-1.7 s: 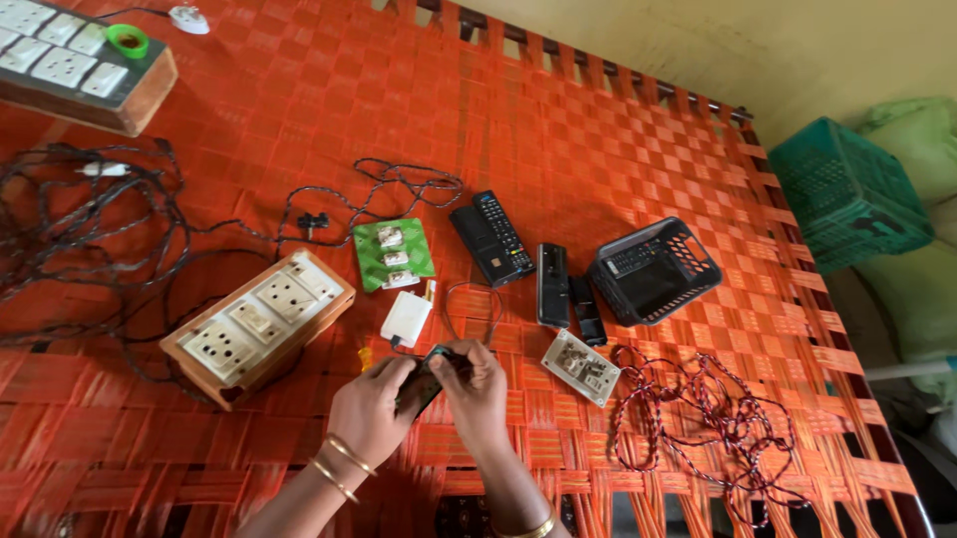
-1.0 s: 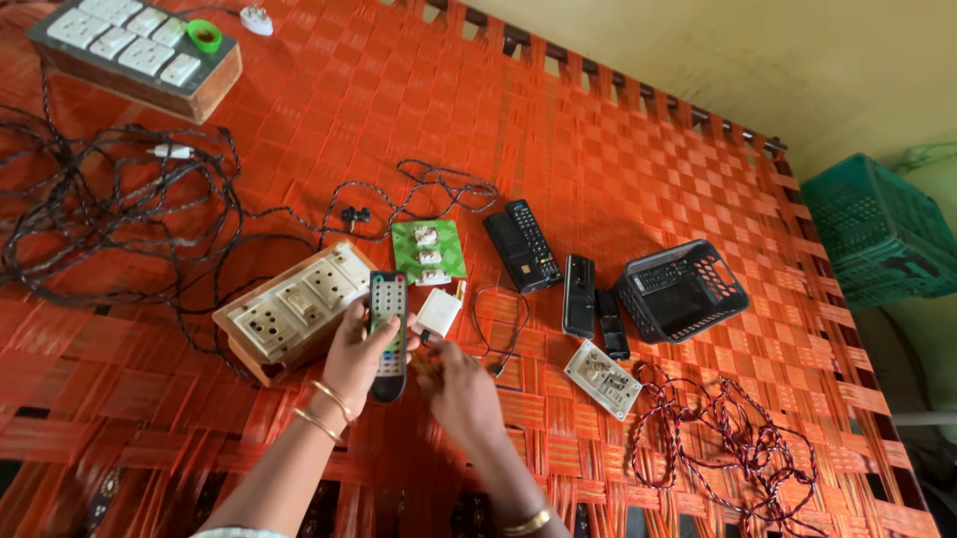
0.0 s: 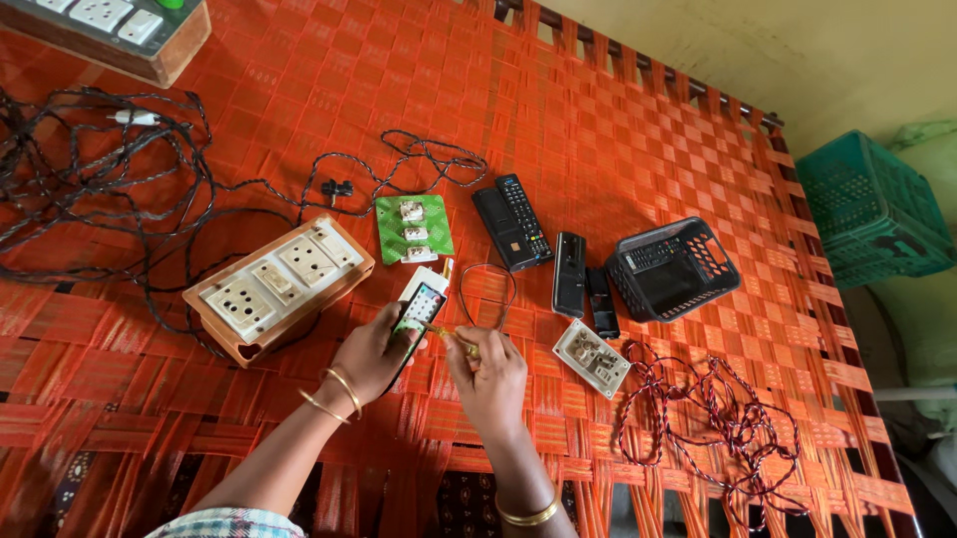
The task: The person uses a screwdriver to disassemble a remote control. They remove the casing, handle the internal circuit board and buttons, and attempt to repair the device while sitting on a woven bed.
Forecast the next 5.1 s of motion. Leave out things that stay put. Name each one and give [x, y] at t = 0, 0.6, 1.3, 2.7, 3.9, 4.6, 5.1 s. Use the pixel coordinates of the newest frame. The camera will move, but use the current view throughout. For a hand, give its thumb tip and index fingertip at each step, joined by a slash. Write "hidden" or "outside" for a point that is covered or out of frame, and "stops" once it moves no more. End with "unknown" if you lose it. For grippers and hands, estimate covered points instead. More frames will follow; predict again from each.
black remote control with green buttons: [410, 329] [417, 333] [350, 319] [425, 361] [407, 334] [423, 343] [416, 338]
yellow screwdriver: [455, 339] [452, 364] [430, 331] [458, 323] [440, 335] [452, 331] [444, 330]
left hand: [414, 331]/[412, 316] [420, 345]/[422, 322] [343, 291]/[382, 289] [425, 343]/[415, 334] [402, 315]/[400, 302] [421, 340]/[406, 283] [414, 337]/[392, 281]
right hand: [450, 341]/[464, 332] [431, 347]/[439, 341] [422, 360]/[419, 341] [442, 341]/[443, 326] [413, 349]/[420, 328] [435, 342]/[437, 331] [430, 345]/[430, 337]

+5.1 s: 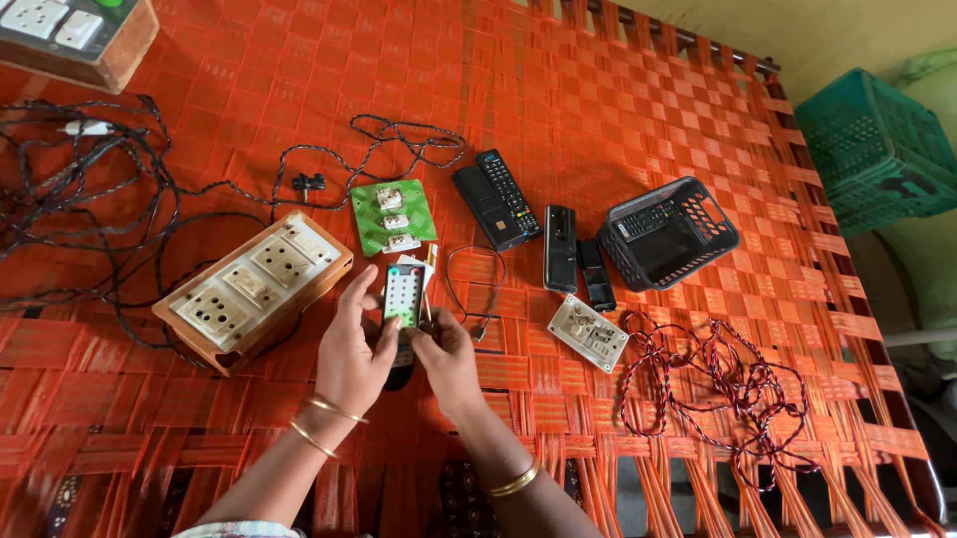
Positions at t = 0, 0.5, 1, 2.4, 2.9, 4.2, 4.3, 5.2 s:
black remote control with green buttons: [399, 324] [399, 324] [371, 311] [389, 310] [399, 325] stops
yellow screwdriver: [428, 314] [426, 313] [450, 302] [473, 294] stops
left hand: [396, 323]/[368, 269] [399, 321]/[378, 273] [366, 301]/[326, 257] [390, 314]/[388, 301] [401, 319]/[400, 305] [401, 321]/[395, 309] [400, 320]/[395, 309] [406, 326]/[399, 319]
right hand: [416, 330]/[415, 323] [411, 332]/[409, 322] [447, 317]/[453, 281] [404, 342]/[423, 304] [421, 328]/[415, 321] [413, 332]/[409, 321] [410, 335]/[406, 321] [425, 333]/[413, 322]

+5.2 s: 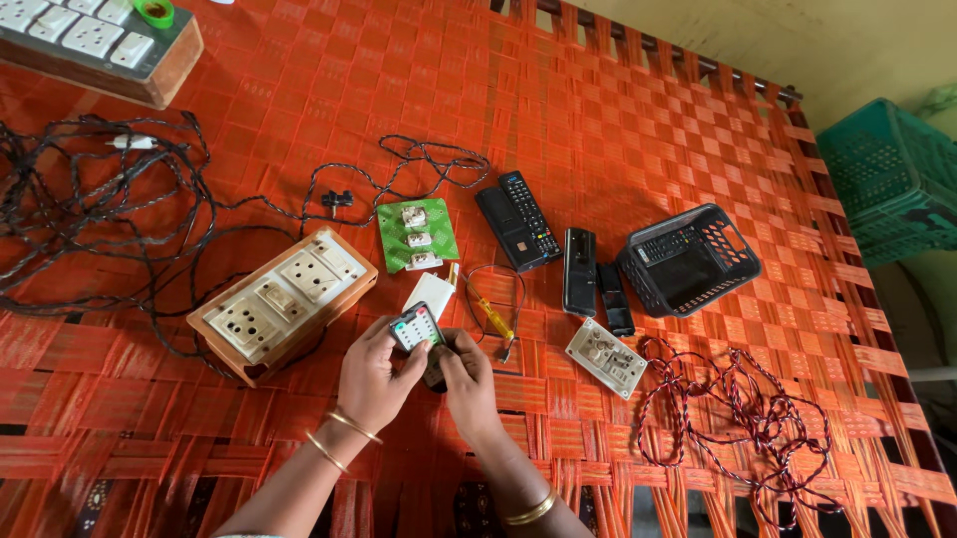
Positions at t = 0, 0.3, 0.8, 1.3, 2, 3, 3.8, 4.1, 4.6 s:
black remote control with green buttons: [425, 344] [425, 347] [406, 351] [398, 353] [414, 385] [415, 385] [424, 367] stops
left hand: [427, 344]/[421, 336] [427, 349]/[420, 339] [414, 336]/[421, 322] [403, 322]/[410, 314] [431, 358]/[432, 344] [421, 339]/[421, 322] [423, 343]/[416, 321] stops
right hand: [444, 351]/[432, 340] [443, 347]/[432, 343] [420, 359]/[412, 345] [407, 362]/[407, 349] [446, 343]/[448, 330] [439, 352]/[443, 338] stops

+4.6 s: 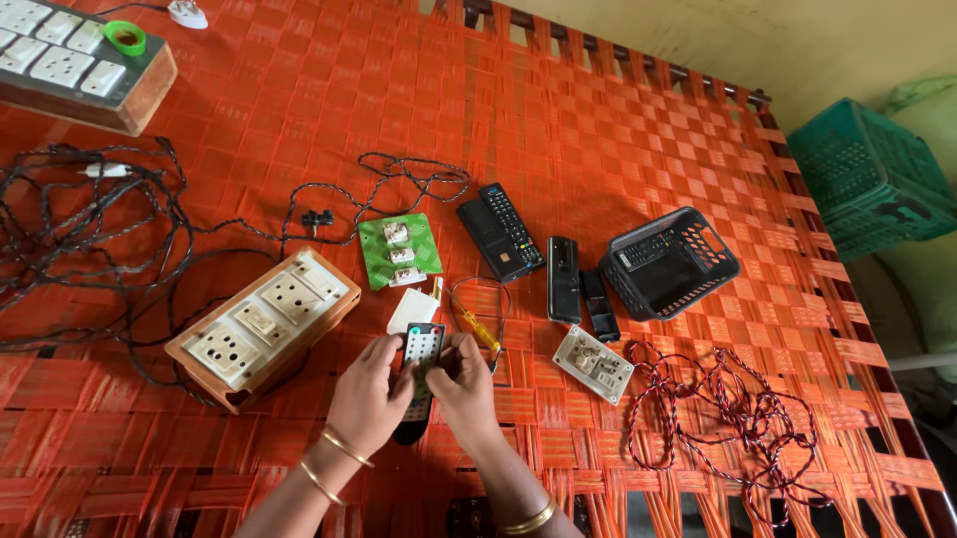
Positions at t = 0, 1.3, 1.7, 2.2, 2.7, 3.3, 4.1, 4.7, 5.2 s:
black remote control with green buttons: [416, 381] [414, 377] [416, 376] [415, 368] [418, 364] [397, 347] [402, 334] [404, 343] [399, 342]
left hand: [411, 368]/[400, 339] [408, 370]/[395, 334] [409, 380]/[397, 333] [406, 372]/[396, 328] [410, 375]/[400, 344] [395, 353]/[381, 335] [391, 340]/[396, 333] stops

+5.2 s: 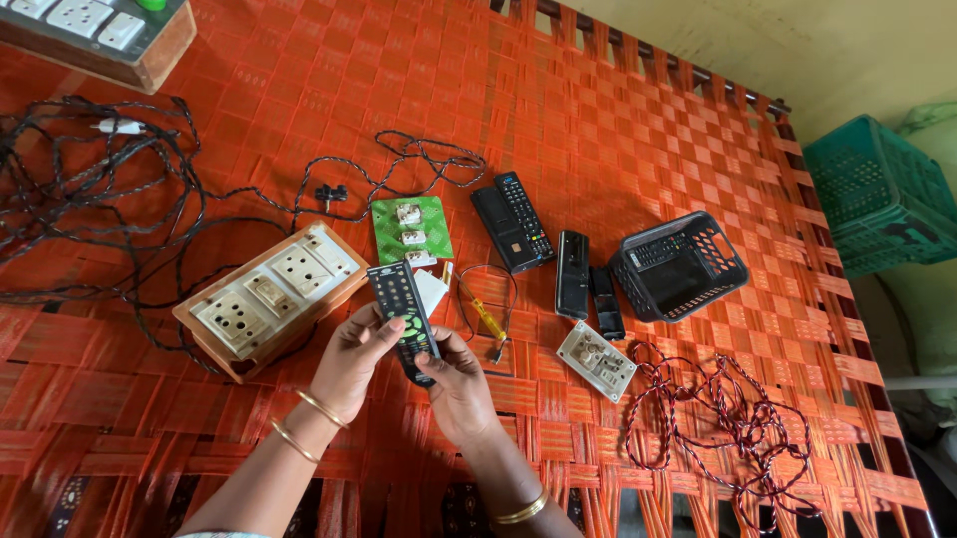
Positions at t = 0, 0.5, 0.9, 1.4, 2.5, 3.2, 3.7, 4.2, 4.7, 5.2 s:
black remote control with green buttons: [405, 323] [406, 324] [408, 321] [409, 323] [389, 303] [395, 307] [424, 288] [427, 291] [428, 307] [429, 296]
left hand: [398, 325]/[407, 315] [398, 321]/[405, 316] [397, 322]/[409, 320] [397, 321]/[416, 321] [375, 306]/[401, 313] [386, 312]/[403, 318] [410, 337]/[408, 327] [409, 331]/[414, 335] [409, 337]/[413, 341] [415, 338]/[414, 338]
right hand: [422, 355]/[424, 332] [420, 361]/[426, 331] [422, 357]/[427, 330] [423, 359]/[428, 328] [413, 365]/[418, 330] [420, 362]/[424, 332] [432, 348]/[442, 328] stops

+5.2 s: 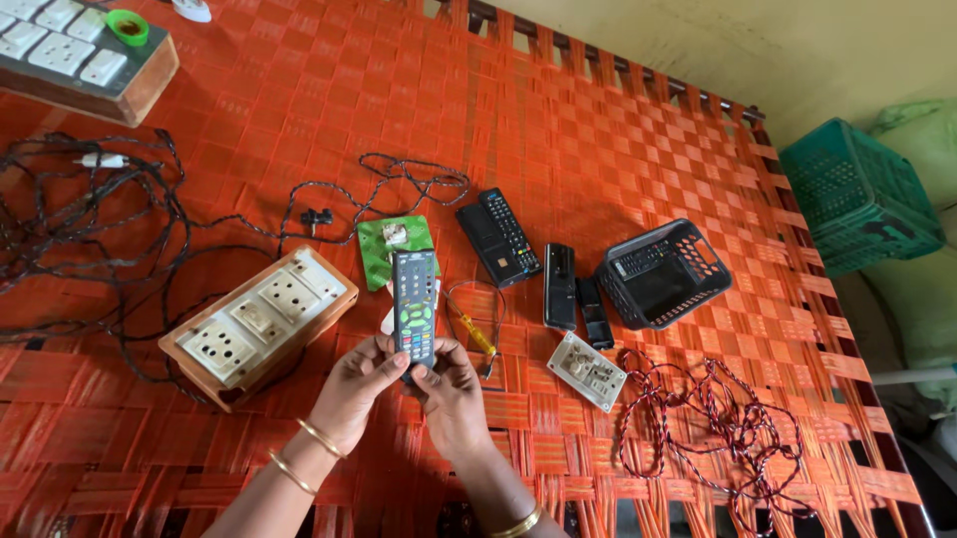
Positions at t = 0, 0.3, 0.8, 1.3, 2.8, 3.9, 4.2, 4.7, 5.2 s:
black remote control with green buttons: [414, 315] [411, 317] [407, 314] [412, 315] [426, 367] [408, 375] [410, 379] [408, 384] [411, 387]
left hand: [402, 359]/[401, 358] [399, 356]/[404, 359] [394, 350]/[406, 359] [394, 350]/[402, 359] [421, 386]/[417, 377] [400, 366]/[389, 351] [401, 370]/[391, 353] [401, 370]/[397, 350] [403, 379]/[402, 356]

